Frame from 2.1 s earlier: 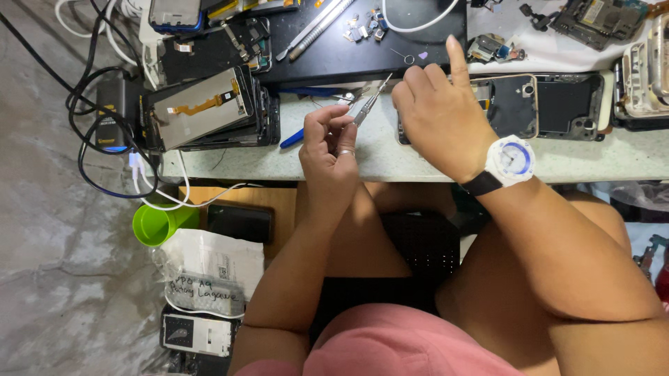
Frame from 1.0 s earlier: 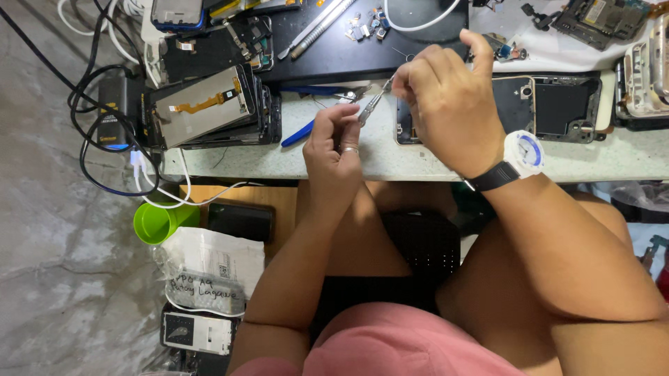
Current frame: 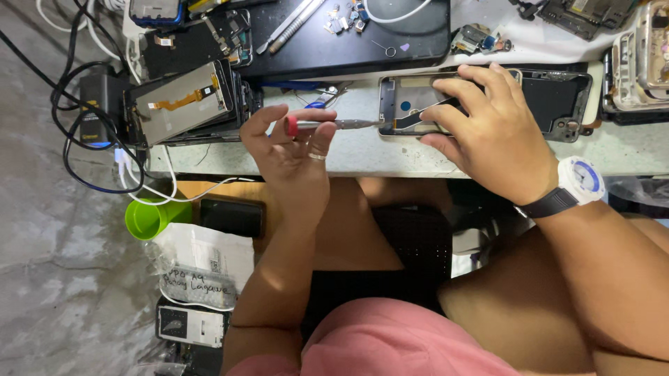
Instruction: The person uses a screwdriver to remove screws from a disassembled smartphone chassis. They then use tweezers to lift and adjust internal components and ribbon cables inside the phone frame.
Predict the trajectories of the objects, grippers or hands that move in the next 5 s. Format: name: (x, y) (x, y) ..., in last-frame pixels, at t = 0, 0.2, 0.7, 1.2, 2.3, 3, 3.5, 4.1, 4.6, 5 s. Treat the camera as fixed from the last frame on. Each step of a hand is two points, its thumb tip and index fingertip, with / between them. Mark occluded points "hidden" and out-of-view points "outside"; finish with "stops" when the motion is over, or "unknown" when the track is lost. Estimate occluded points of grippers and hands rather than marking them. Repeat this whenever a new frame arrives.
red-capped precision screwdriver: (334, 124) (339, 126) (360, 115) (378, 114) (364, 109) (372, 108) (372, 106) (372, 109) (366, 111) (362, 107)
left hand: (330, 127)/(283, 111) (339, 126)/(308, 106) (361, 116)/(340, 93) (375, 117)/(372, 97) (373, 114)/(360, 88) (387, 107)/(372, 79) (377, 106)/(374, 69) (390, 109)/(372, 78) (383, 112)/(360, 78) (380, 109)/(359, 75)

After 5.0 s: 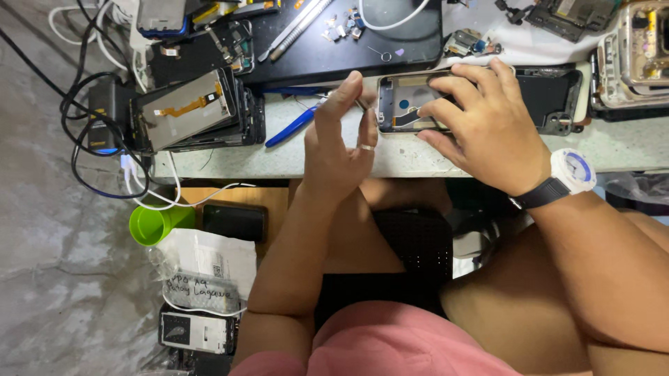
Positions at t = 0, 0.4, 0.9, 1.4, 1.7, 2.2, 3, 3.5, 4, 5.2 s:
red-capped precision screwdriver: (362, 104) (365, 106) (352, 103) (365, 106) (369, 106) (356, 112) (375, 113) (365, 100) hidden (370, 95)
left hand: (379, 107)/(358, 73) (384, 112)/(357, 79) (372, 110)/(320, 77) (378, 108)/(323, 81) (384, 112)/(330, 78) (366, 117)/(327, 86) (383, 117)/(365, 92) (386, 107)/(356, 71) (391, 114)/(386, 85) (382, 107)/(365, 66)
right hand: (423, 138)/(429, 113) (422, 137)/(428, 113) (423, 141)/(430, 116) (418, 133)/(430, 123) (421, 129)/(424, 124) (416, 137)/(413, 130) stops

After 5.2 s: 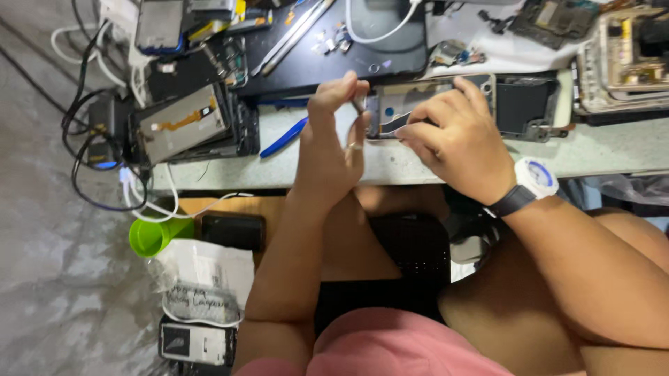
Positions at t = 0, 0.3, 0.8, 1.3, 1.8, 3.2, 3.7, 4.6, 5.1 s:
red-capped precision screwdriver: (358, 104) (355, 112) (370, 109) (375, 128) (367, 125) hidden (342, 105) (344, 120) (333, 119)
left hand: (369, 115)/(351, 77) (373, 116)/(352, 83) (380, 120)/(365, 85) (390, 128)/(377, 103) (379, 126)/(360, 106) (382, 133)/(370, 111) (366, 113)/(315, 83) (363, 130)/(319, 99) (346, 128)/(291, 100)
right hand: (406, 141)/(404, 133) (407, 140)/(404, 132) (408, 139)/(405, 131) (408, 142)/(406, 134) (410, 143)/(407, 134) (412, 145)/(413, 132) (413, 134)/(416, 125) (382, 121)/(383, 113) (371, 133)/(373, 124)

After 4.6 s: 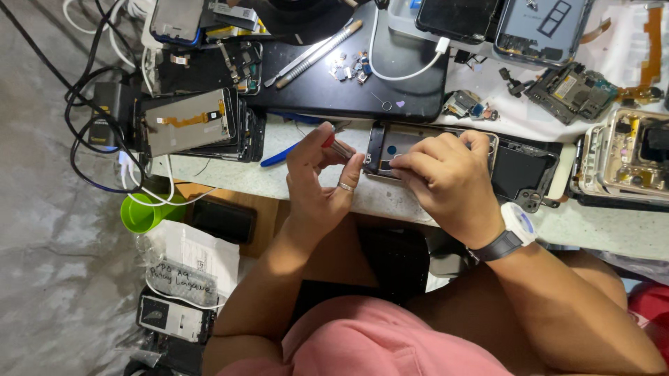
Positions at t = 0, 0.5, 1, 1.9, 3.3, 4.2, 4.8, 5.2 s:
red-capped precision screwdriver: (344, 150) (333, 148) (321, 155) (352, 153) (344, 158) (321, 155) (332, 150) (332, 153)
gold-edged phone chassis with ribbon cable: (431, 155) (434, 158) (434, 158) (434, 158) (394, 186) (366, 174) (369, 157) (375, 159)
black phone frame with dark panel: (501, 168) (501, 168) (501, 168) (501, 168) (501, 168) (517, 154) (518, 165) (526, 167)
left hand: (360, 162)/(323, 128) (345, 157)/(296, 124) (333, 161)/(280, 134) (367, 164)/(316, 128) (344, 153)/(317, 109) (329, 154)/(288, 121) (337, 147)/(288, 121) (337, 150)/(291, 121)
right hand: (381, 163)/(383, 156) (368, 170)/(372, 162) (382, 170)/(377, 167) (411, 176)/(408, 168) (419, 227)/(452, 166) (469, 198)/(469, 189) (478, 208)/(478, 208) (480, 203)/(477, 190)

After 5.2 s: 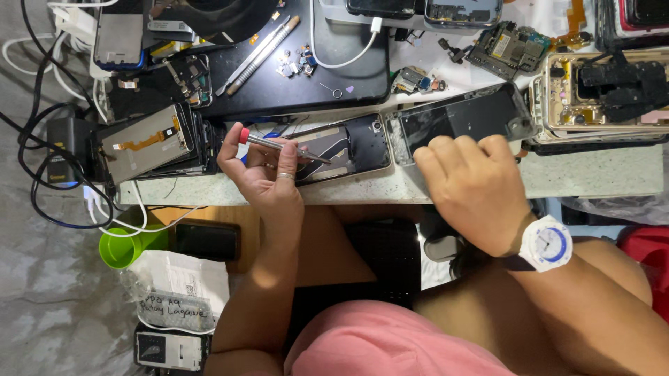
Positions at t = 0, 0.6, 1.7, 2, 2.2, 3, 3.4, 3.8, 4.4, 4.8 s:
black phone frame with dark panel: (460, 124) (431, 110) outside (658, 82) (656, 75) (655, 53) (647, 57) (636, 60) hidden hidden
right hand: (433, 169)/(427, 157) (405, 185)/(410, 154) (644, 143)/(652, 99) (620, 132)/(605, 98) (587, 125)/(596, 103) (615, 99)/(653, 73) (627, 100)/(650, 83) (615, 101)/(652, 76) (620, 114)/outside (597, 125)/(662, 41)

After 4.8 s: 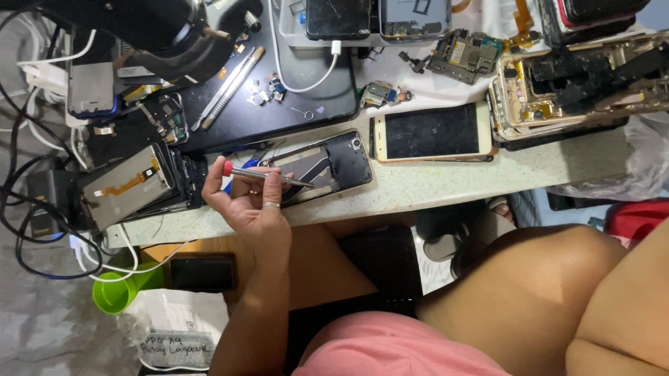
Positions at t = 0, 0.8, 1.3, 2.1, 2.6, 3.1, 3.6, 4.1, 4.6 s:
red-capped precision screwdriver: (270, 178) (273, 176) (273, 176) (273, 176) (272, 178) (277, 177) (286, 175) (297, 173) (295, 154)
flat white rectangular case: hidden (597, 84) (593, 83) (579, 90) (555, 95) stops
left hand: (275, 174)/(223, 160) (277, 174)/(226, 159) (277, 174)/(228, 160) (277, 175)/(228, 160) (277, 175)/(227, 160) (281, 173)/(231, 154) (293, 176)/(239, 161) (316, 172)/(278, 166) (313, 156)/(274, 148)
right hand: (560, 122)/(604, 40) (553, 144)/(597, 53) (543, 145)/(571, 51) (529, 150)/(546, 59) (520, 152)/(541, 53) (364, 201)/(358, 162) (358, 203)/(359, 168) (363, 206)/(367, 171) (365, 206)/(371, 173)

